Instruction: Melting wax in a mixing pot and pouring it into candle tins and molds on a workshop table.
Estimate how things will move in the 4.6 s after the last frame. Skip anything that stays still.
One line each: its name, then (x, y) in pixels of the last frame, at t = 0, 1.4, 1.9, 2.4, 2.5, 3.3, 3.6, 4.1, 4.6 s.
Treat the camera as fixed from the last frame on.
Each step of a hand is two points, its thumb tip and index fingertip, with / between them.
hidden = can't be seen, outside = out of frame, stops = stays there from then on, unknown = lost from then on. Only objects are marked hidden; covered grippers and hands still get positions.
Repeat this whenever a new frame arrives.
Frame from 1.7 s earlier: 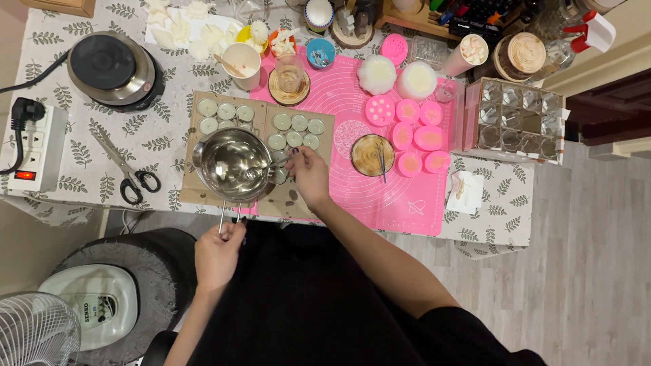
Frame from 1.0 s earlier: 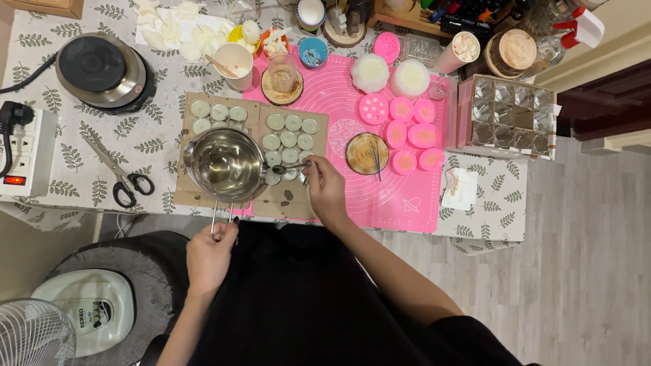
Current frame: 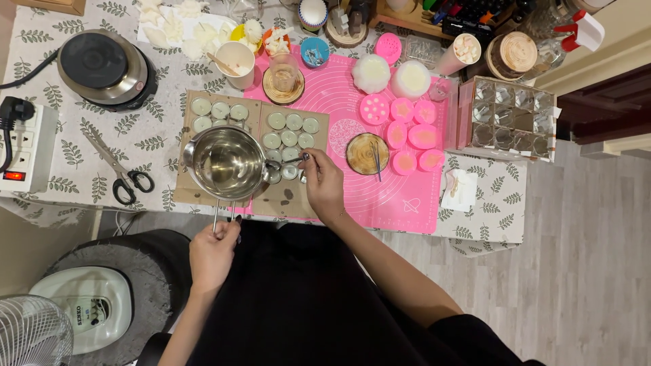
steel melting pot with wire handle: (227, 163) (233, 164) (230, 165) (230, 164) (233, 163) (245, 157) stops
small metal spoon: (289, 162) (275, 165) (295, 163) (295, 157) (284, 155) (314, 160) (317, 160) (284, 162) (310, 159)
left hand: (235, 223)/(233, 241) (238, 224)/(236, 236) (237, 224)/(232, 238) (237, 224)/(234, 236) (239, 223)/(234, 237) (247, 219)/(243, 231) stops
right hand: (309, 159)/(303, 153) (304, 151)/(295, 152) (321, 157)/(314, 157) (323, 149)/(314, 150) (309, 147)/(301, 146) (340, 153)/(330, 153) (334, 159)/(329, 155) (305, 149)/(298, 150) (335, 150)/(327, 151)

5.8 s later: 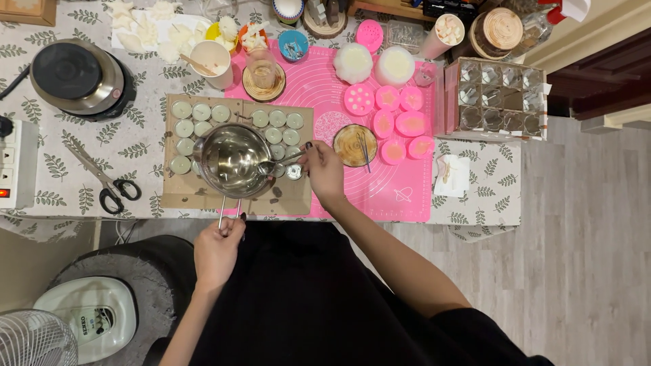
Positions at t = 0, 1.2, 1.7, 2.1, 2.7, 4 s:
steel melting pot with wire handle: (235, 161) (231, 160) (227, 160) (230, 159) (255, 161) (248, 160)
small metal spoon: (284, 160) (262, 164) (295, 159) (303, 156) (288, 159) (317, 162)
left hand: (239, 221)/(237, 233) (239, 219)/(238, 239) (237, 219)/(236, 235) (240, 218)/(238, 238) (256, 222)/(252, 235) (252, 220)/(249, 233)
right hand: (309, 149)/(301, 150) (287, 148)/(279, 151) (321, 148)/(313, 148) (323, 153)/(317, 149) (310, 147)/(302, 146) (343, 156)/(336, 155)

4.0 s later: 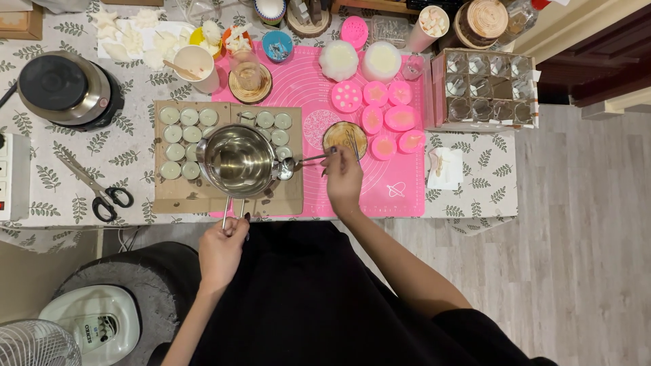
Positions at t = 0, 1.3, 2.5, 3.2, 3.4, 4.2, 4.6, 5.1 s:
small metal spoon: (307, 160) (305, 162) (305, 159) (282, 160) (281, 164) (299, 160) (277, 150) (282, 161)
right hand: (333, 152)/(326, 152) (322, 159)/(319, 154) (329, 148)/(322, 148) (298, 145)/(293, 147) (303, 152)/(296, 153) (316, 158)/(314, 151) (299, 141)/(293, 139) (303, 147)/(296, 149)

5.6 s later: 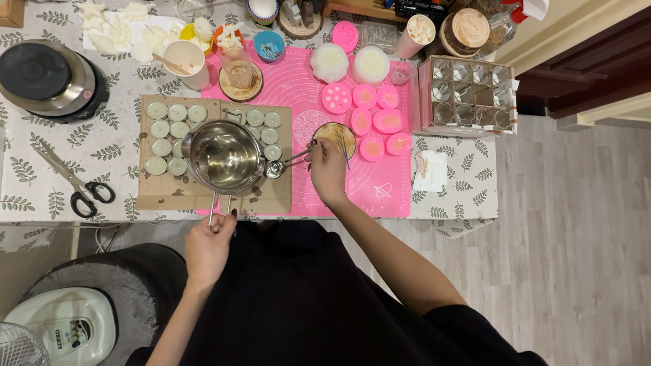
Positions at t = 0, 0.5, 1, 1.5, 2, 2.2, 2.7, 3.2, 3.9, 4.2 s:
steel melting pot with wire handle: (224, 157) (224, 157) (203, 155) (123, 160) (125, 145) (121, 146) (119, 136) (165, 120) (345, 40) (368, 48)
small metal spoon: (292, 158) (293, 158) (297, 165) (294, 165) (293, 166) (293, 166) (314, 177) (314, 143) (431, 92) (441, 95)
left hand: (231, 216)/(224, 231) (232, 217)/(227, 231) (220, 214)/(222, 233) (153, 220)/(159, 233) (133, 210)/(134, 229) (122, 209)/(121, 228) (112, 200)/(110, 219) (168, 191)/(168, 203) (341, 101)/(342, 113) (368, 103)/(370, 117)
right hand: (315, 146)/(309, 145) (306, 154)/(304, 148) (319, 162)/(314, 159) (313, 172)/(308, 166) (311, 175)/(309, 170) (314, 173)/(311, 170) (334, 194)/(327, 192) (343, 156)/(334, 152) (462, 103)/(454, 100) (469, 105)/(461, 102)

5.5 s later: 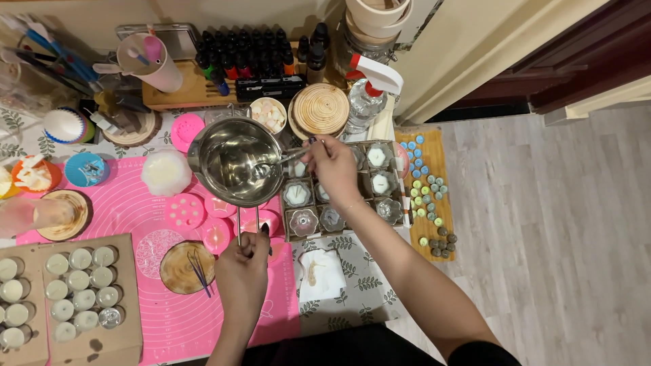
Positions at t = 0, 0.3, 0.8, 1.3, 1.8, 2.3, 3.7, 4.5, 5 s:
small metal spoon: (288, 156) (305, 152) (303, 151) (287, 157) (311, 158) (278, 164) (307, 153) (281, 158) (317, 160)
right hand: (314, 144)/(303, 146) (335, 140)/(323, 141) (332, 148)/(323, 143) (315, 145)/(305, 146) (340, 153)/(333, 148) (303, 146)/(295, 147) (334, 144)/(324, 143) (307, 145)/(298, 145) (347, 156)/(340, 154)

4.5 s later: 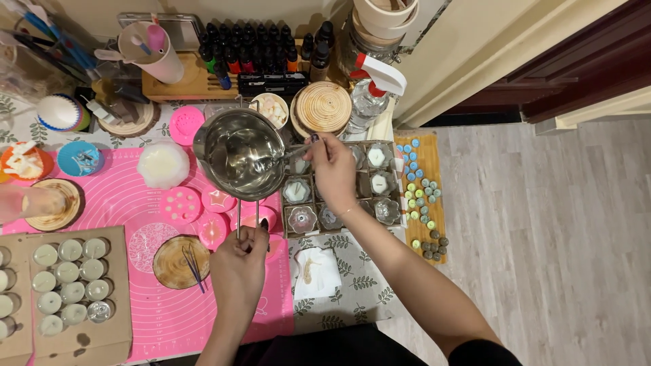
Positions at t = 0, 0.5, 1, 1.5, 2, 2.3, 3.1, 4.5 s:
steel melting pot with wire handle: (240, 155) (241, 155) (262, 142) (283, 144) (276, 142) (275, 142) (270, 141) (273, 146)
small metal spoon: (288, 154) (325, 157) (342, 135) (333, 150) (350, 150) (342, 141) (351, 153) (329, 145)
left hand: (261, 231)/(262, 245) (261, 229)/(262, 245) (273, 224)/(271, 245) (290, 224)/(285, 244) (285, 220)/(282, 235) (285, 220)/(281, 238) (282, 221)/(277, 240) (284, 224)/(279, 248)
right hand: (315, 142)/(306, 141) (355, 155)/(347, 152) (380, 129)/(366, 130) (367, 139)/(356, 141) (381, 147)/(374, 144) (371, 137)/(363, 133) (377, 150)/(369, 145) (355, 136)/(346, 131)

